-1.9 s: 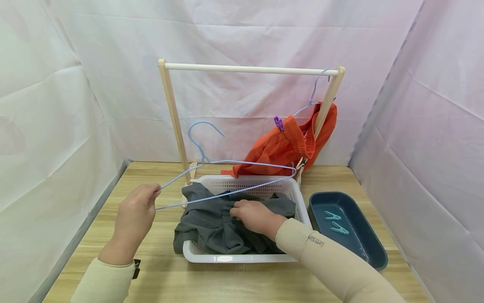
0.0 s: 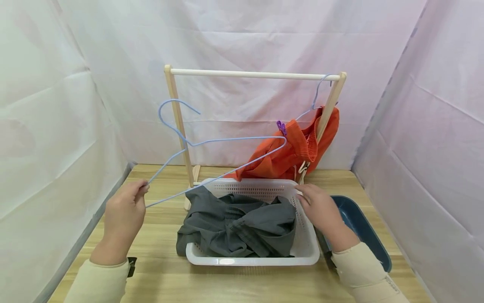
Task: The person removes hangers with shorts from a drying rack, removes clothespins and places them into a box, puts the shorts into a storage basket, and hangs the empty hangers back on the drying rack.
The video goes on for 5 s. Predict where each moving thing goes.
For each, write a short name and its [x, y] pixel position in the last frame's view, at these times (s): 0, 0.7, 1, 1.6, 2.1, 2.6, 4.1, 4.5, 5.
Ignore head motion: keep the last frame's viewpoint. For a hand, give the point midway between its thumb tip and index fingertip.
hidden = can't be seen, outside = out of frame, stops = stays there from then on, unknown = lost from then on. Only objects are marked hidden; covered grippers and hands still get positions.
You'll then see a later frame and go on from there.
light blue wire hanger: [199, 160] [172, 145] [168, 143] [173, 137] [182, 127] [183, 119] [184, 122] stops
left hand: [142, 185] [118, 177] [114, 176] [119, 168] [126, 154] [129, 146] [135, 145] [135, 148] [139, 149]
right hand: [297, 195] [319, 223] [314, 228] [313, 234] stops

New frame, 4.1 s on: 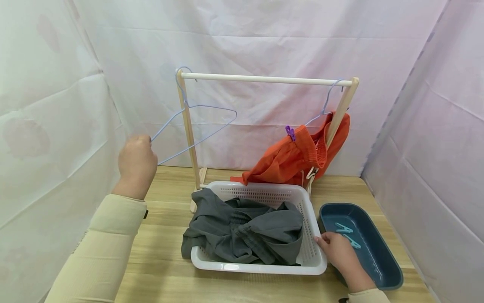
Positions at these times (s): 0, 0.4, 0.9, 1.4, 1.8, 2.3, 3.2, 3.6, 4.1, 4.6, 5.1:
left hand: [144, 147] [144, 149] [147, 151] [151, 147] [151, 147] [152, 151] [136, 170] [138, 193] [169, 212] [186, 219] [198, 222]
right hand: [319, 243] [319, 243] [319, 242] [319, 242] [319, 243] [319, 243] [322, 233] [320, 232] [315, 234] [312, 237] [311, 239]

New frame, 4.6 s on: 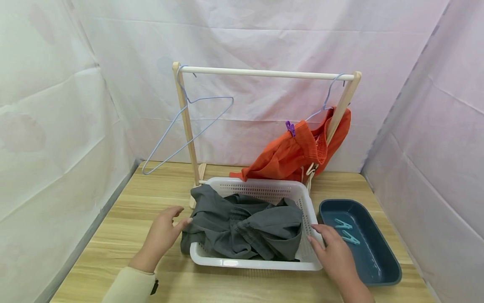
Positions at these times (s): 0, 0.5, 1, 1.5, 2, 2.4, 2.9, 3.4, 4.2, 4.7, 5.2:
dark gray shorts: [242, 226] [243, 227] [244, 226] [246, 227] [246, 226] [249, 226] [255, 227] stops
left hand: [185, 216] [197, 218] [199, 217] [200, 218] [201, 218] [208, 213] [225, 210] [240, 216] [247, 224] stops
right hand: [312, 234] [310, 235] [308, 236] [308, 236] [309, 236] [311, 236] [315, 236] [312, 229] [287, 228] [277, 234] [271, 235]

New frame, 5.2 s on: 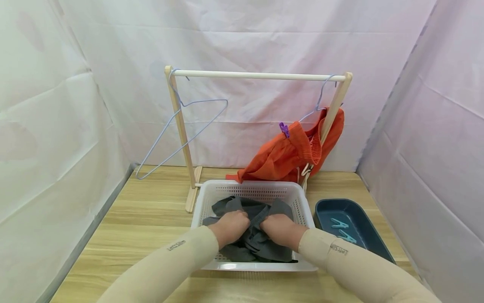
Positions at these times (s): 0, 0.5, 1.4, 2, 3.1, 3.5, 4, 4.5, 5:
left hand: [244, 230] [245, 233] [238, 231] [239, 224] [227, 206] [223, 203] [221, 199] [223, 192] [227, 188]
right hand: [268, 236] [265, 237] [267, 235] [270, 220] [296, 212] [302, 220] [308, 228] [313, 233] [315, 235]

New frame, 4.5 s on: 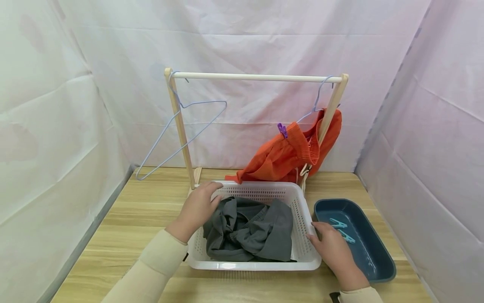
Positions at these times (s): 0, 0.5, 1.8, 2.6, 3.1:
left hand: [222, 192] [226, 188] [255, 158] [270, 146] unknown

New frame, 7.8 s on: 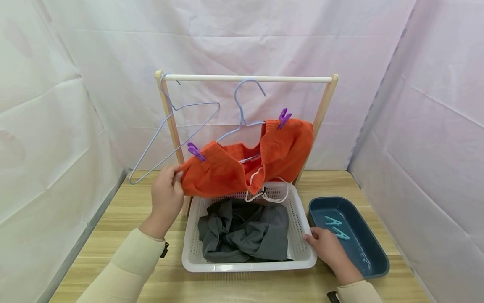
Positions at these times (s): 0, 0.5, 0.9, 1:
orange shorts: [249, 165] [247, 169] [246, 175] hidden
light blue wire hanger: [244, 130] [242, 137] [240, 145] hidden
purple clothespin: [196, 151] [190, 158] [188, 166] hidden
purple clothespin: [284, 118] [287, 127] [287, 134] hidden
left hand: [180, 171] [174, 176] [171, 182] unknown
right hand: [307, 237] [310, 230] [324, 188] unknown

